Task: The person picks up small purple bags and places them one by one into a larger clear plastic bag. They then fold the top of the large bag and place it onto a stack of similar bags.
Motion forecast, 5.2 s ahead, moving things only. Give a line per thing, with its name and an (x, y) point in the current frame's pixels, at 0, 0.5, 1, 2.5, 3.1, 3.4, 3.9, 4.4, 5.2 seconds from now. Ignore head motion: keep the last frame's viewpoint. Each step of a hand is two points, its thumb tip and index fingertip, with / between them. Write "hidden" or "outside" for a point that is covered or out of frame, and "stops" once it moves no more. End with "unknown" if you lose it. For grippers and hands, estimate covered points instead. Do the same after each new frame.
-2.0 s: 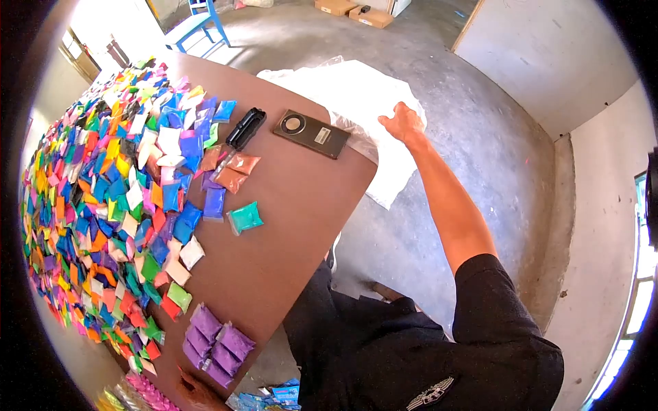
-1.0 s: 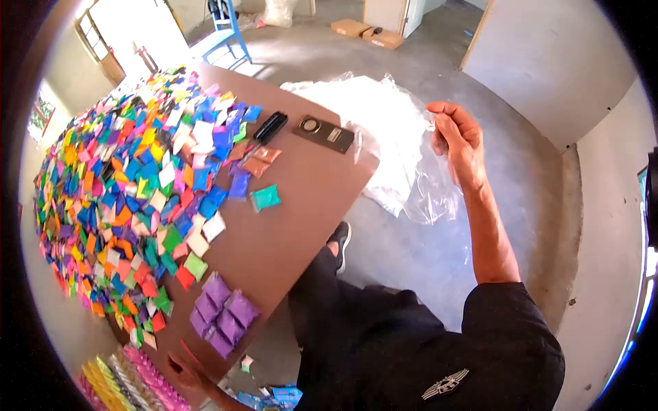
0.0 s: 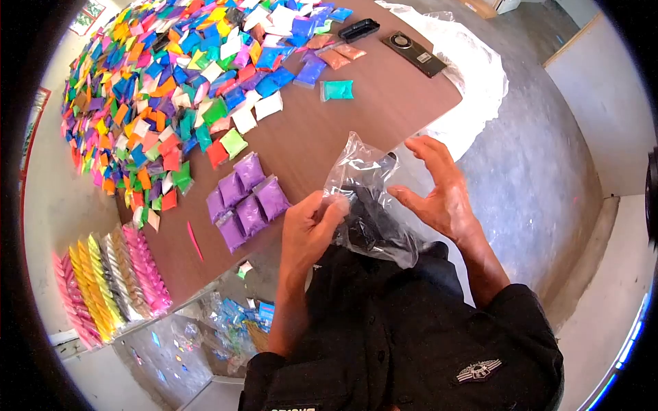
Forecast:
large clear plastic bag: (370, 203) (386, 224) (380, 204) (365, 210) (388, 175) (382, 175) (384, 176) (379, 176) (359, 163)
left hand: (339, 202)/(340, 203) (355, 212)/(346, 199) (356, 216)/(326, 180) (302, 151)/(309, 152) (388, 277)/(367, 240) (375, 255)/(364, 231) (374, 264)/(373, 248) (372, 265)/(366, 256) (360, 248)/(359, 236)
right hand: (400, 182)/(409, 143) (392, 207)/(386, 161) (399, 179)/(403, 145) (407, 140)/(388, 137) (451, 127)/(440, 124) (447, 129)/(440, 127) (443, 123)/(437, 125) (450, 122)/(444, 118) (419, 87)/(413, 93)

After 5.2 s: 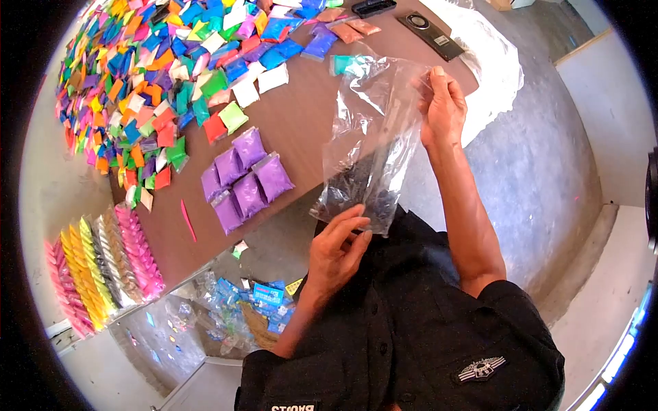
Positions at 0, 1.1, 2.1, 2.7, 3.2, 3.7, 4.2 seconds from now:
large clear plastic bag: (370, 144) (323, 107) (316, 115) (316, 117) (318, 110) (325, 110) (329, 109)
left hand: (366, 235)/(366, 223) (366, 169)/(360, 148) (343, 205)/(333, 177) (352, 202)/(335, 171) (311, 141)/(307, 125) (300, 120)/(290, 95) (312, 97)/(306, 75)
right hand: (439, 68)/(432, 74) (353, 141)/(365, 102) (354, 155)/(360, 109) (356, 148)/(367, 116) (351, 152)/(370, 112) stops

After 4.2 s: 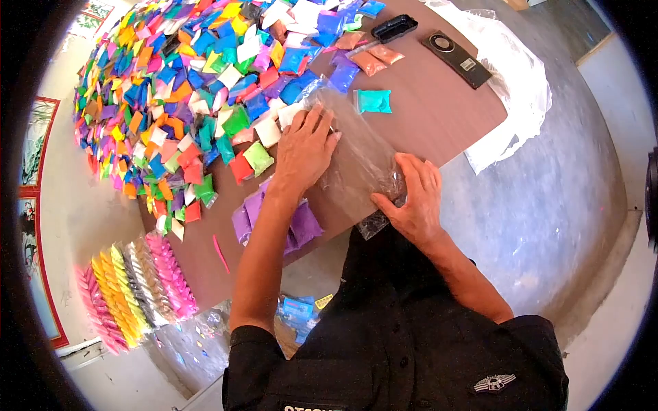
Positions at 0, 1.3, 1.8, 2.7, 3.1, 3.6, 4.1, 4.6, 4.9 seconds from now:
large clear plastic bag: (355, 152) (344, 158) (344, 158) (340, 158) (340, 156) (337, 153) (337, 168) stops
small purple packet: (306, 223) (303, 221) (314, 205) (382, 182) (385, 182) (383, 180) (379, 183) stops
left hand: (337, 137)/(329, 114) (305, 232)/(289, 209) (307, 219)/(298, 211) (369, 196)/(365, 189) (376, 193)/(373, 186) (376, 194)/(374, 183) (310, 223)/(299, 216) (314, 224)/(299, 205) (315, 223)/(301, 206)
right hand: (379, 197)/(399, 156) (380, 193)/(397, 157) (375, 190)/(392, 157) (380, 195)/(395, 159) (398, 174)/(392, 152) stops

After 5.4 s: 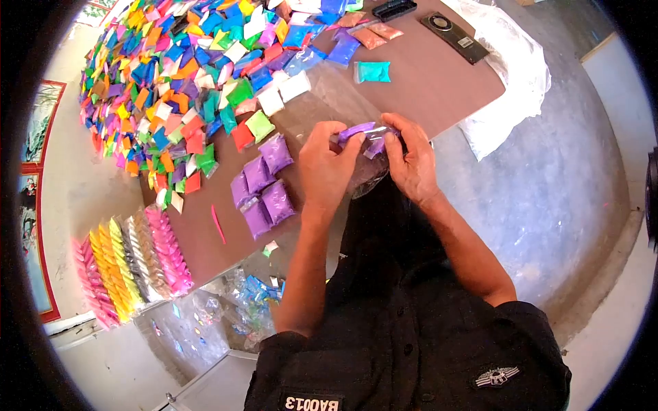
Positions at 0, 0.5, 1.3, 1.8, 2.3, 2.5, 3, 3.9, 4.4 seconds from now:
large clear plastic bag: (334, 115) (331, 114) (330, 118) (326, 121) (331, 133) (333, 130) (339, 130) (338, 111) (333, 115)
small purple packet: (356, 133) (375, 131) (377, 135) (373, 138) (369, 140) stops
small purple packet: (276, 153) (276, 153) (276, 153) (276, 153) (276, 153) (279, 152) (305, 136) (365, 126) (363, 128)
left hand: (358, 135)/(344, 129) (364, 144)/(362, 133) (369, 147)/(366, 135) (367, 151)/(365, 138) (276, 148)/(268, 140) (264, 145)/(255, 136) (298, 145)/(293, 135) (353, 137)/(353, 123) (345, 141)/(345, 125)

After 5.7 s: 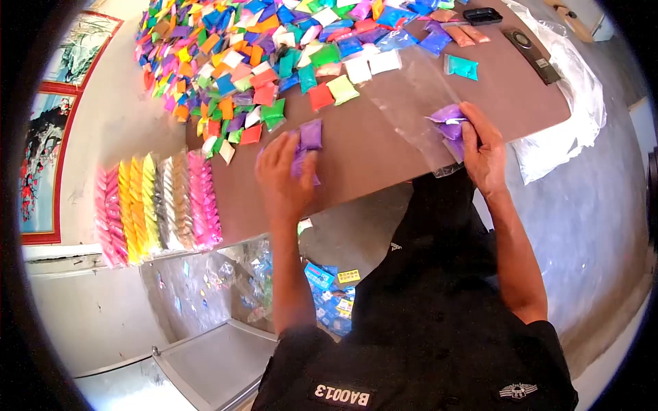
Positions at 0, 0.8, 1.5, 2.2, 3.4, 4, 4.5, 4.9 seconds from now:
large clear plastic bag: (416, 113) (368, 138) (381, 146) (381, 126) (377, 139) stops
small purple packet: (454, 150) (403, 165) (409, 166) stops
small purple packet: (450, 132) (395, 148) (399, 149) stops
small purple packet: (446, 115) (388, 131) (392, 134) (399, 134) stops
small purple packet: hidden (262, 196) (371, 126) (395, 117) stops
small purple packet: (352, 170) (352, 170) (352, 170) (352, 170) (303, 168) (347, 140) (383, 112) (392, 108)
left hand: (308, 153)/(297, 138) (254, 196)/(246, 181) (359, 140)/(355, 130) (380, 135)/(383, 122) (306, 167)/(289, 160) (344, 134)/(335, 122) (373, 125)/(369, 113) (375, 120)/(378, 107)
right hand: (466, 123)/(464, 107) (409, 141)/(403, 124) (414, 138)/(414, 117) (411, 133)/(407, 108) stops

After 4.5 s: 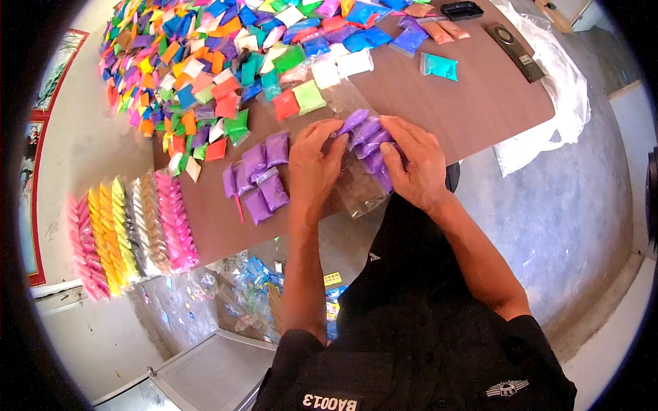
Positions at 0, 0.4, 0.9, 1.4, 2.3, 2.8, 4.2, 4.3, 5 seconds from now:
small purple packet: (273, 191) (273, 191) (273, 191) (272, 186) (313, 126) (353, 104) (361, 107) stops
left hand: (343, 137)/(339, 124) (345, 132)/(348, 116) (346, 134)/(347, 118) (284, 186)/(265, 184) (300, 133)/(297, 116) (341, 119)/(334, 108) (349, 120)/(345, 111) (333, 123)/(326, 110) (286, 153)/(281, 139)
right hand: (385, 147)/(385, 120) (385, 148)/(385, 120) (384, 147)/(382, 121) (384, 147)/(385, 122) (385, 149)/(385, 123) (384, 149)/(385, 123) (381, 133)/(380, 103) (381, 132)/(381, 103) unknown

